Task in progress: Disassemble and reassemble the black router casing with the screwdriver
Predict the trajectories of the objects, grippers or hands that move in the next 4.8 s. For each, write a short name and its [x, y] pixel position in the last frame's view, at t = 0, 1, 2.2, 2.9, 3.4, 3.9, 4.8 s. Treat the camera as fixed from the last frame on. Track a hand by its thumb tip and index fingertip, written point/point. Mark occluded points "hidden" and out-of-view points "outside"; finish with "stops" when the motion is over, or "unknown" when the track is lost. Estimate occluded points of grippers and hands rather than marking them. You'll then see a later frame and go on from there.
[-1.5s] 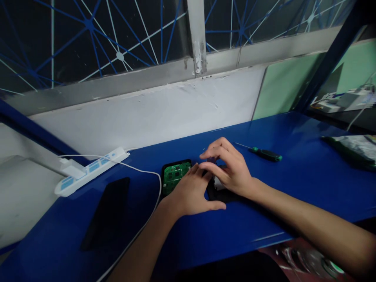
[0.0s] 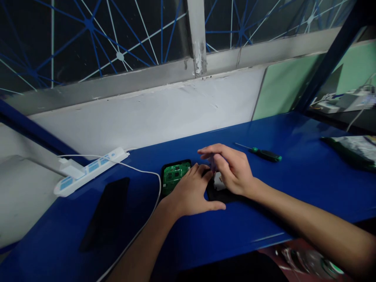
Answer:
red and clear handled screwdriver: [212, 164] [219, 147] [237, 149] hidden hidden hidden hidden
silver metal plate with yellow pad: [219, 183] [219, 183] [219, 183] [219, 183] [215, 185] [214, 178] [207, 169]
left hand: [226, 210]/[223, 171] [221, 211]/[209, 174] [222, 190]/[212, 168] [226, 216]/[217, 173] [228, 215]/[216, 174] [223, 198]/[211, 160] [209, 178]/[206, 162]
right hand: [214, 156]/[200, 154] [224, 133]/[221, 128] [225, 136]/[224, 137] [221, 159]/[223, 158] [225, 195]/[218, 176] [222, 187]/[216, 169] [218, 179]/[211, 157]

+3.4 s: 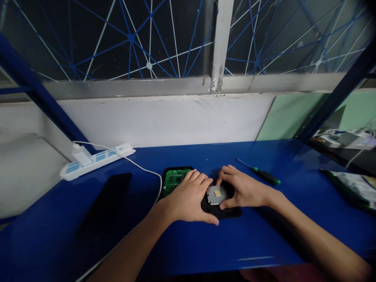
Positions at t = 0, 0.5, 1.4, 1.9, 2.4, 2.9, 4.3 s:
silver metal plate with yellow pad: [217, 195] [216, 188] [213, 178] [211, 177] [210, 180] [213, 176] [210, 173]
left hand: [223, 227]/[216, 186] [221, 210]/[213, 171] [210, 188]/[209, 172] [206, 187]/[207, 169] [208, 188]/[210, 172] [218, 191]/[214, 166] [205, 184]/[204, 167]
right hand: [223, 208]/[218, 188] [221, 199]/[218, 180] [218, 190]/[214, 168] [219, 187]/[215, 167] [215, 193]/[212, 170] [214, 198]/[211, 169] [217, 183]/[213, 163]

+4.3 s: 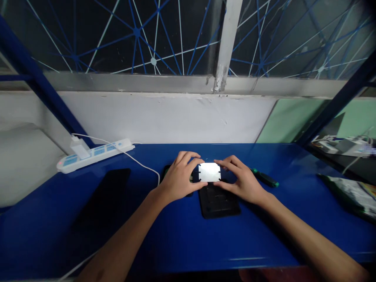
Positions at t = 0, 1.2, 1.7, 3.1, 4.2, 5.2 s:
silver metal plate with yellow pad: [209, 172] [213, 177] [211, 178] [214, 182] [218, 192] [218, 194]
left hand: [204, 183]/[204, 166] [218, 194]/[213, 168] [215, 192]/[212, 168] [213, 194]/[209, 177] [216, 203]/[212, 191] [217, 204]/[221, 188]
right hand: [217, 182]/[213, 162] [212, 199]/[209, 170] [213, 190]/[212, 173] [222, 171]/[217, 164] [232, 169]/[229, 167] [231, 158]/[239, 152]

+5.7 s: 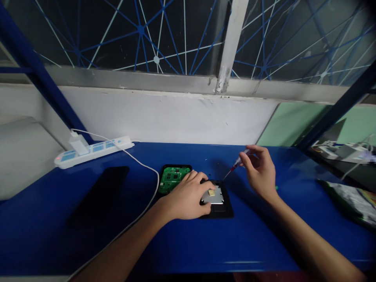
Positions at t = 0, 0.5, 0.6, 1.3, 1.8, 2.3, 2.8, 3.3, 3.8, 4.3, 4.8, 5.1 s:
red and clear handled screwdriver: [235, 165] [233, 168] [232, 168] [231, 169] [231, 169] [231, 169] [231, 169] [233, 169] [232, 169] [231, 170] [229, 170] [227, 170]
left hand: [209, 206]/[215, 191] [218, 205]/[216, 190] stops
right hand: [242, 155]/[246, 149] [238, 156]/[241, 150] [237, 156]/[240, 151] [236, 157]/[239, 152] [237, 156]/[240, 152] [235, 156]/[238, 152] [236, 156]/[239, 152] [239, 155]/[242, 151] [237, 157]/[240, 152] [236, 159]/[239, 152] [234, 166]/[234, 155] [234, 167]/[230, 153]

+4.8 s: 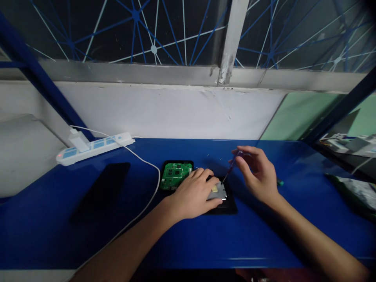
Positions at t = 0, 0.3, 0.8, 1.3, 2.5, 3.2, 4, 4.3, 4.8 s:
left hand: [221, 201]/[219, 184] [222, 200]/[219, 184] [221, 201]/[220, 184] [222, 201]/[220, 184] [228, 224]/[220, 183] stops

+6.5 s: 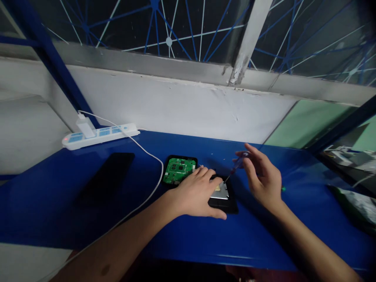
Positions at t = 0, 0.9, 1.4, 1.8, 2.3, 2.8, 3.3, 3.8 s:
red and clear handled screwdriver: [235, 168] [235, 171] [233, 160] [232, 161] [240, 166] [238, 173] stops
left hand: [227, 221]/[222, 181] [227, 220]/[221, 182] [228, 221]/[222, 182] [228, 221]/[222, 182] [225, 214]/[220, 177] [228, 215]/[223, 180] [230, 218]/[225, 195] [229, 215]/[225, 194]
right hand: [245, 163]/[245, 146] [240, 163]/[239, 152] [241, 157]/[244, 151] [238, 158]/[242, 151] [251, 152]/[255, 145] [245, 157]/[247, 151] [245, 158]/[246, 151] [243, 161]/[245, 152]

